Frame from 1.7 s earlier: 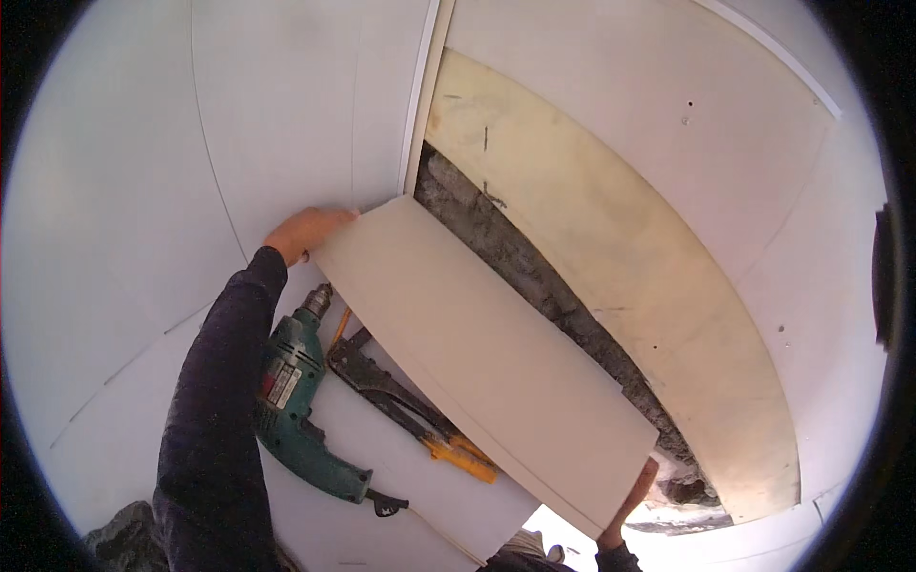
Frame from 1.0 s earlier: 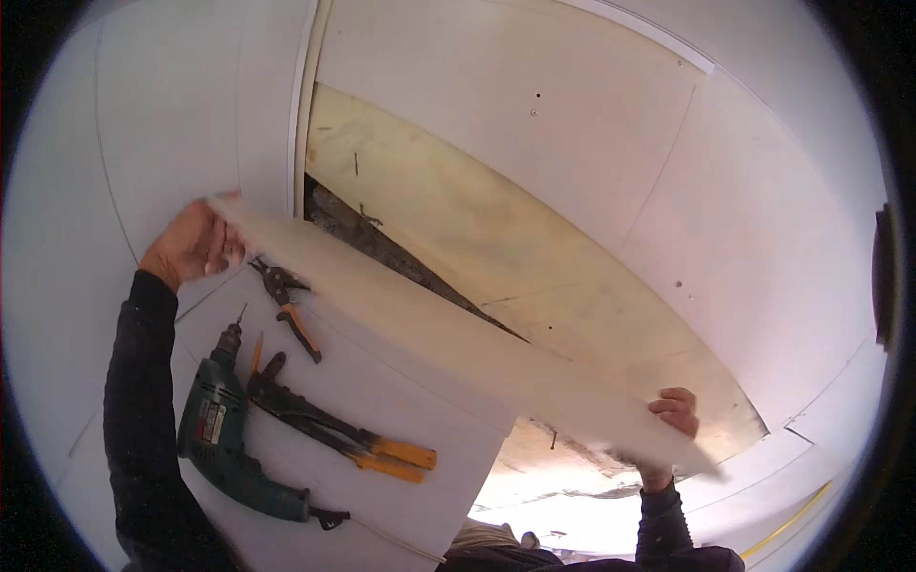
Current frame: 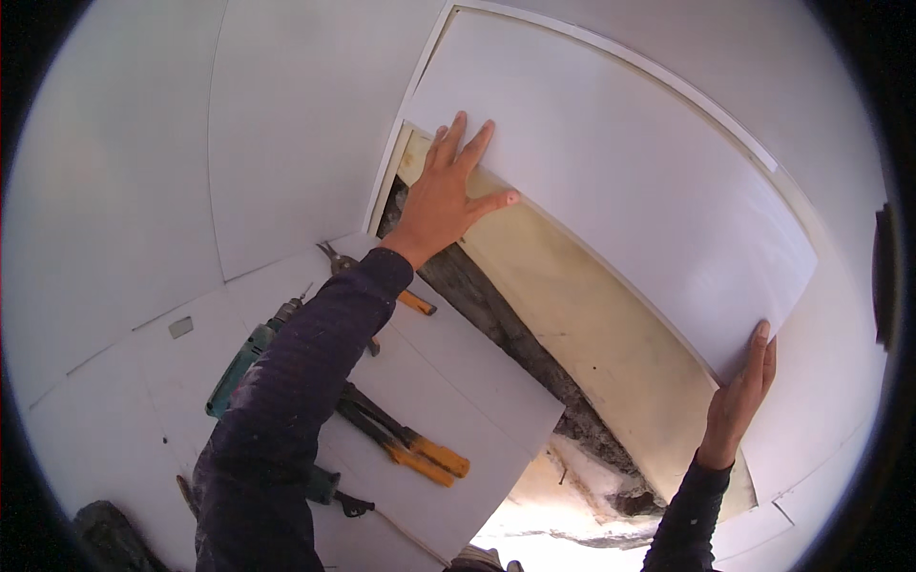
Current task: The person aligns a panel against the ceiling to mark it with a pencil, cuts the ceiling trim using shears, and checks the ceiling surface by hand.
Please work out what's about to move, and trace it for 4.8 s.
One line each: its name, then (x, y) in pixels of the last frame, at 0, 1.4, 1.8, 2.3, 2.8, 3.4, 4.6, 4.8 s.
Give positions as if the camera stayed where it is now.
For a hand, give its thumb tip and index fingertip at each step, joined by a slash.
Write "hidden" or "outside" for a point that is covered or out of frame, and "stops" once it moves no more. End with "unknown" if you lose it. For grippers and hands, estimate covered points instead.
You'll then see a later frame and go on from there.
white rectangular panel: (623, 174) (615, 154) (620, 161) (618, 150) (618, 141) (645, 149) (667, 189) (628, 152)
right hand: (768, 328)/(756, 308) (769, 294)/(757, 325) (770, 278)/(770, 326) (679, 305)/(718, 263) (677, 292)/(713, 258) (669, 294)/(711, 258) (725, 314)/(765, 314) (726, 327)/(761, 317)

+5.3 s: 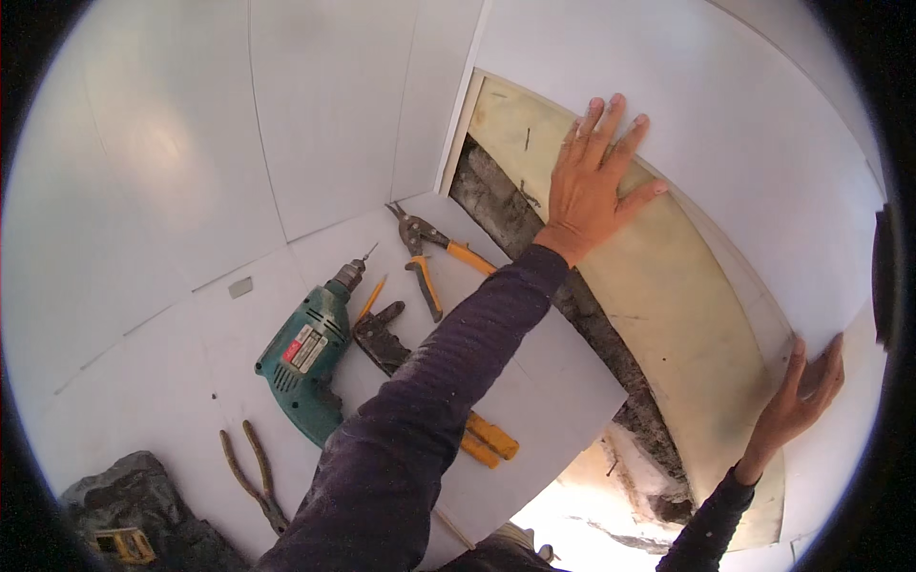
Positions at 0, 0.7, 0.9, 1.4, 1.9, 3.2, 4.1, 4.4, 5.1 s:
white rectangular panel: (723, 114) (725, 116) (720, 116) (723, 114) (727, 121) (735, 160) (734, 138) (738, 134) (727, 127)
yellow pencil: (369, 300) (369, 300) (369, 300) (369, 300) hidden hidden (466, 289) (657, 416) (873, 294)
left hand: (662, 186)/(644, 118) (652, 180)/(647, 114) (646, 175)/(645, 111) (637, 166)/(644, 111) (618, 153)/(637, 111) (592, 137)/(626, 105) (583, 136)/(617, 102) stops
right hand: (811, 351)/(839, 337) (836, 365)/(843, 342) (839, 363)/(842, 337) (830, 369)/(838, 346) (590, 339)/(586, 327) (371, 292)/(373, 287) (473, 292)/(466, 271) (610, 383)/(612, 369) (866, 271)/(870, 251)

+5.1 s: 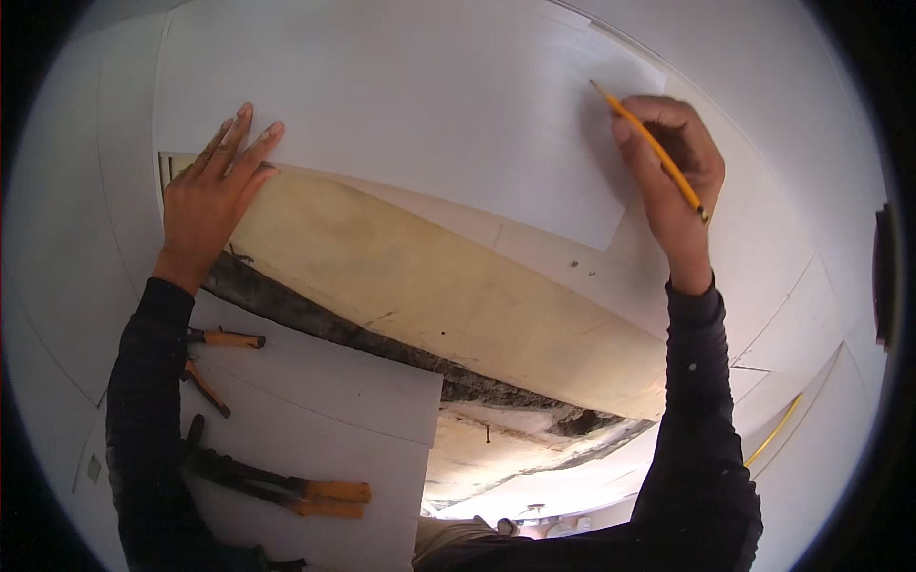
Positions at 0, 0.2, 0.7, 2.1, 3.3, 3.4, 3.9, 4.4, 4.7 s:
white rectangular panel: (408, 83) (409, 81) (411, 84) hidden (421, 107) (423, 107) (426, 111) (429, 112) (428, 101)
yellow pencil: (651, 147) (657, 109) (654, 87) (643, 80) (568, 275) (567, 269) (568, 264) (565, 267) (573, 263)
right hand: (628, 131)/(625, 109) (622, 86)/(620, 73) (613, 64)/(609, 56) (607, 58)/(608, 48) (541, 252)/(545, 250) (537, 248)/(542, 244) stops

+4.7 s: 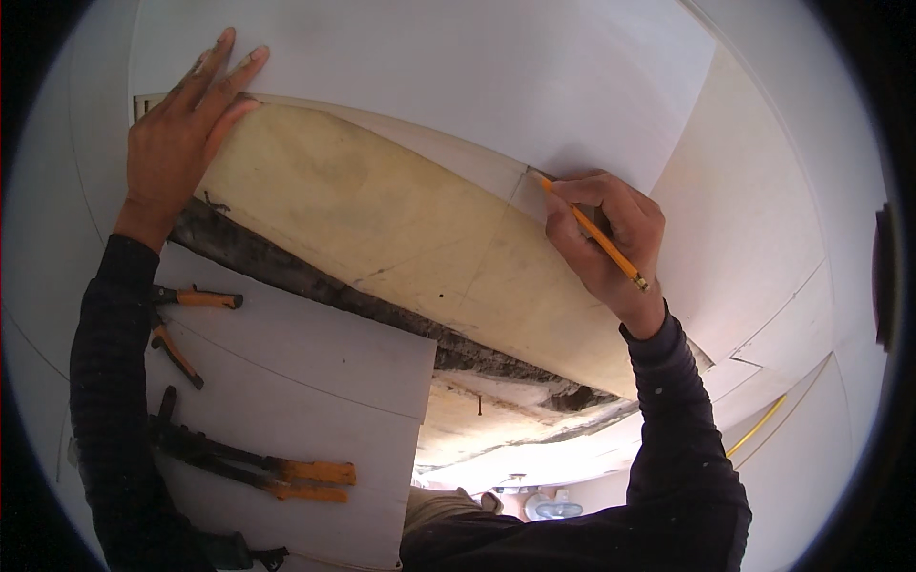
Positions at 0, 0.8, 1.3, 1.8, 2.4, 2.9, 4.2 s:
white rectangular panel: (437, 46) (432, 42) (429, 38) (429, 29) (426, 24) (417, 38) (413, 55)
yellow pencil: (591, 229) (580, 232) (625, 186) (614, 177) (608, 180) (600, 192) (592, 212)
left hand: (248, 113)/(267, 59) (252, 116)/(269, 62) (254, 117)/(270, 62) (205, 82)/(181, 76) (179, 92)/(188, 92) (177, 99)/(188, 96) (178, 113)/(188, 113)
right hand: (550, 206)/(555, 199) (546, 215)/(553, 206) (558, 190)/(598, 140) (553, 183)/(585, 138) (548, 188)/(578, 144) (543, 202)/(571, 155) (539, 221)/(564, 170)

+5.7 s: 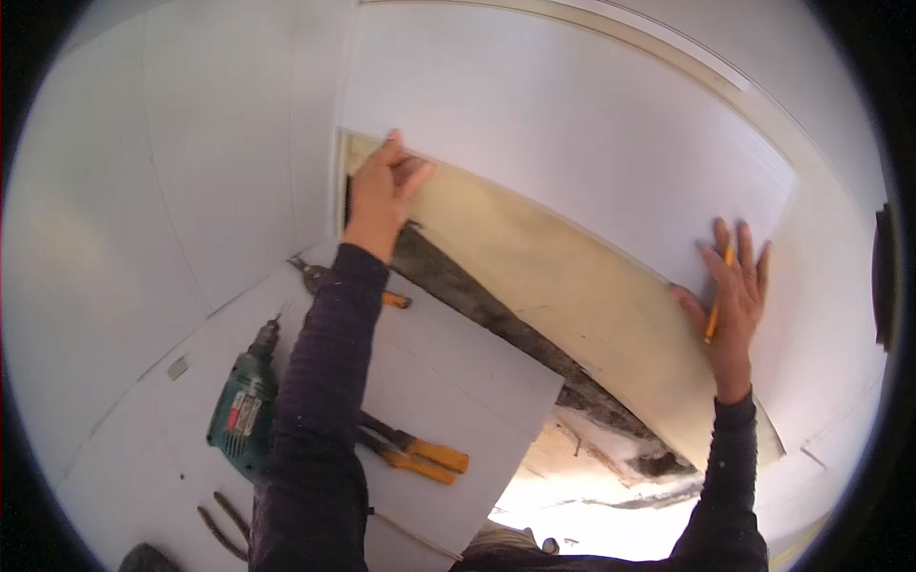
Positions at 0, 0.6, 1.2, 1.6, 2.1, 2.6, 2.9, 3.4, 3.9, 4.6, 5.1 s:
white rectangular panel: (580, 122) (573, 125) (559, 127) (559, 126) (558, 127) (560, 128) (560, 127) (560, 127) (558, 127) (562, 130) (574, 162)
yellow pencil: (720, 290) (732, 287) (776, 155) (775, 154) (773, 154) (771, 153) (772, 153) (770, 156) (788, 182) (810, 222) (776, 281)
left hand: (395, 143)/(401, 154) (381, 137)/(391, 145) (384, 138)/(393, 144) (384, 138)/(390, 144) (383, 138)/(390, 145) (383, 138)/(390, 144) (382, 138)/(389, 144) (383, 138)/(390, 144) (383, 138)/(389, 144) (383, 139)/(388, 147) (372, 146)/(384, 151)
right hand: (679, 282)/(703, 248) (695, 277)/(716, 242) (752, 134)/(747, 127) (747, 132)/(743, 129) (749, 133)/(743, 130) (749, 135)/(743, 130) (746, 133)/(743, 130) (747, 137)/(742, 132) (750, 138)/(744, 132) (770, 151)/(760, 152) (753, 243)/(770, 244)

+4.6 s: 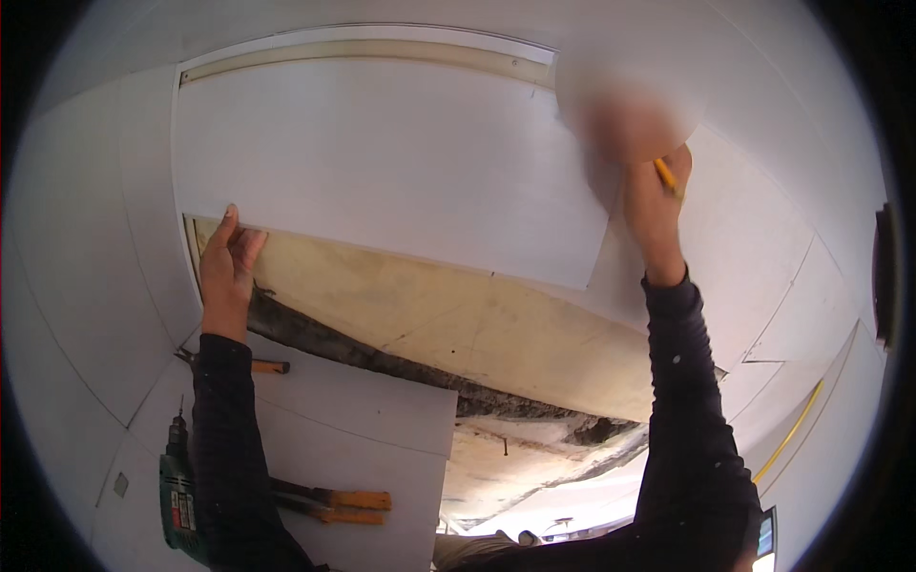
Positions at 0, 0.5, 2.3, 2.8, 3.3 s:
white rectangular panel: (396, 156) (400, 190) (477, 336) (504, 375) (637, 418)
yellow pencil: (664, 173) (644, 239) hidden hidden (685, 297)
left hand: (230, 210)/(238, 216) (223, 219)/(235, 220) (278, 271)/(307, 258) (412, 323)/(442, 345) (314, 377)/(305, 365)
right hand: (601, 119)/(589, 123) (608, 211)/(627, 207) unknown

